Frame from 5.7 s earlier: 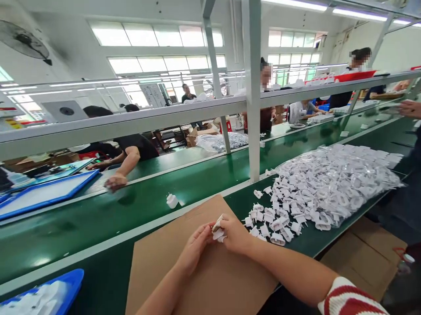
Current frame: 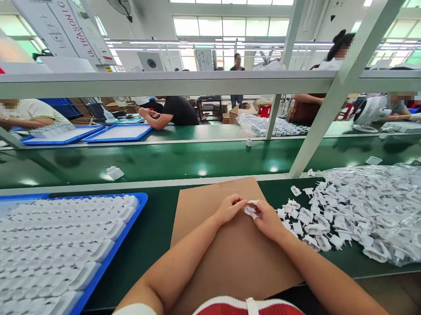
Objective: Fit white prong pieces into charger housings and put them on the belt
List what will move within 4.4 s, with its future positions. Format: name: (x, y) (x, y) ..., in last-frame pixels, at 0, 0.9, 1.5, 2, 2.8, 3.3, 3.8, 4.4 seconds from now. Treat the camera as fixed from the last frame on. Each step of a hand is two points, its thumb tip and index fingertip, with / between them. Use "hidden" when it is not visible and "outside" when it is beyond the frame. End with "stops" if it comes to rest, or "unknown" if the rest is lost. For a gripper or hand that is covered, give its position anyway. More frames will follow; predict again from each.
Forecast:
left hand: (248, 201)/(247, 206) (248, 208)/(248, 210) (248, 209)/(248, 211) stops
right hand: (256, 216)/(247, 208) (256, 213)/(248, 203) (257, 214)/(248, 207) (256, 214)/(247, 207) (256, 215)/(249, 212) stops

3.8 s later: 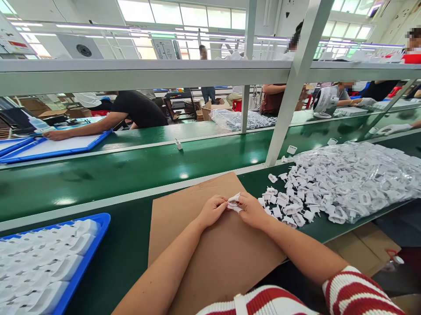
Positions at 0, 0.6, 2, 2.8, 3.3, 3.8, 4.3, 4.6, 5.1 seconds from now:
white prong piece: (234, 204) (233, 204) (233, 204) (226, 205) (222, 203) (229, 209) (228, 213) stops
white charger housing: (291, 150) (291, 150) (291, 150) (291, 150) (291, 150) (291, 150) (291, 150) (291, 150) (245, 158)
left hand: (228, 203)/(231, 210) (228, 202)/(231, 210) (229, 199)/(229, 209) (227, 198)/(224, 205) (221, 200)/(217, 196) (220, 194)/(216, 194) (223, 195)/(219, 196) (224, 182)/(218, 178) (230, 164)/(222, 158)
right hand: (239, 209)/(236, 210) (238, 209)/(234, 209) (239, 210)/(231, 207) (232, 211)/(229, 210) (229, 209)/(224, 204) (233, 213)/(228, 211) (233, 216)/(228, 214) (235, 216)/(230, 214) (233, 218)/(226, 213)

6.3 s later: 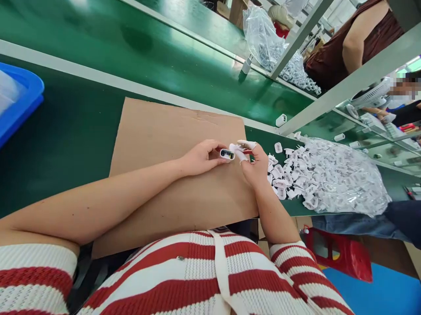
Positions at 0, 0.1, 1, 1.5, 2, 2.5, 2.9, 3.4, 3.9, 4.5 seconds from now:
white prong piece: (237, 151) (236, 150) (226, 156) (220, 156) (225, 156) (206, 88) (193, 79) (175, 67) stops
white charger housing: (227, 154) (226, 153) (221, 156) (217, 157) (221, 157) (211, 92) (197, 86) (177, 77) stops
white charger housing: (281, 121) (281, 121) (281, 121) (281, 121) (281, 121) (281, 121) (281, 121) (212, 98) (214, 152) (225, 155)
white prong piece: hidden hidden hidden hidden hidden hidden (258, 151) (262, 146) (253, 149) (227, 158)
left hand: (229, 163)/(228, 152) (229, 166)/(227, 148) (230, 163)/(228, 156) (229, 163)/(226, 158) (229, 164)/(224, 158) (207, 102)/(203, 94) (212, 88)/(196, 63) (230, 104)/(228, 99) (228, 165)/(225, 156) (229, 165)/(227, 160)
right hand: (238, 152)/(238, 142) (237, 151)/(239, 143) (234, 156)/(230, 148) (233, 157)/(225, 151) (232, 158)/(227, 156) (264, 169)/(258, 157) (265, 157)/(259, 144) (265, 151)/(262, 136) (252, 149)/(250, 141) (230, 157)/(226, 151)

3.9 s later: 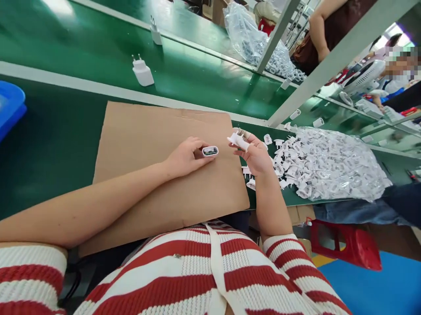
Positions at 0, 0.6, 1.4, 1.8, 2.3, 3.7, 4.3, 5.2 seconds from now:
white charger housing: (210, 151) (191, 151) (178, 149) (173, 145) (173, 144) (196, 138) (181, 79) (70, 38)
white prong piece: (237, 141) (190, 150) (172, 145) (152, 139) (168, 141) (188, 133) (176, 73) (55, 21)
white charger housing: (295, 114) (295, 114) (295, 114) (295, 114) (295, 114) (295, 114) (295, 114) (225, 117)
white prong piece: hidden hidden hidden hidden hidden (232, 143) (220, 153) (245, 134)
left hand: (215, 160)/(213, 151) (215, 159)/(214, 155) (215, 158)/(213, 157) (215, 158)/(212, 158) (215, 158)/(211, 158) (200, 141)/(193, 134) (184, 88)/(177, 83) (214, 123)/(214, 117)
right hand: (235, 140)/(235, 134) (216, 151)/(211, 146) (218, 151)/(211, 146) (218, 150)/(213, 145) (221, 154)/(215, 148) (219, 137)/(215, 134) (208, 159)/(198, 151) (226, 135)/(226, 129)

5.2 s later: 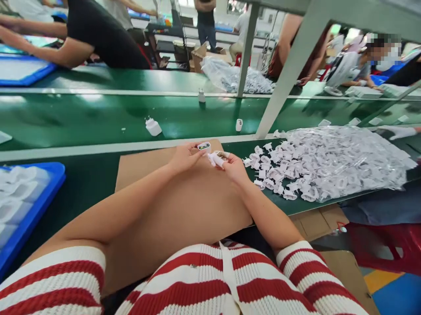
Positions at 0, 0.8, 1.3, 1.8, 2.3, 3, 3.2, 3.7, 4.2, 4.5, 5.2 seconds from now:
white charger housing: (204, 146) (185, 180) (186, 179) (187, 147) (169, 140) (141, 129) stops
white prong piece: (214, 158) (164, 183) (177, 180) (180, 145) (162, 136) (136, 123) stops
white charger housing: (239, 125) (239, 125) (239, 125) (239, 125) (239, 125) (204, 156) (208, 173) (211, 175) stops
white prong piece: hidden hidden hidden hidden (240, 155) (223, 159) (218, 164) (205, 173) stops
left hand: (204, 150)/(204, 145) (208, 180)/(208, 177) (208, 180)/(207, 177) (193, 151)/(191, 146) (180, 123)/(165, 112) (205, 161)/(206, 151) (208, 179)/(206, 165) (209, 180)/(207, 177) stops
right hand: (212, 159)/(214, 153) (207, 173)/(201, 169) (214, 173)/(205, 173) (243, 165)/(242, 153) (242, 158)/(241, 153) (219, 160)/(222, 146) (214, 165)/(215, 156) (209, 173)/(201, 167) (209, 174)/(201, 170) (213, 174)/(202, 171) (214, 174)/(206, 176)

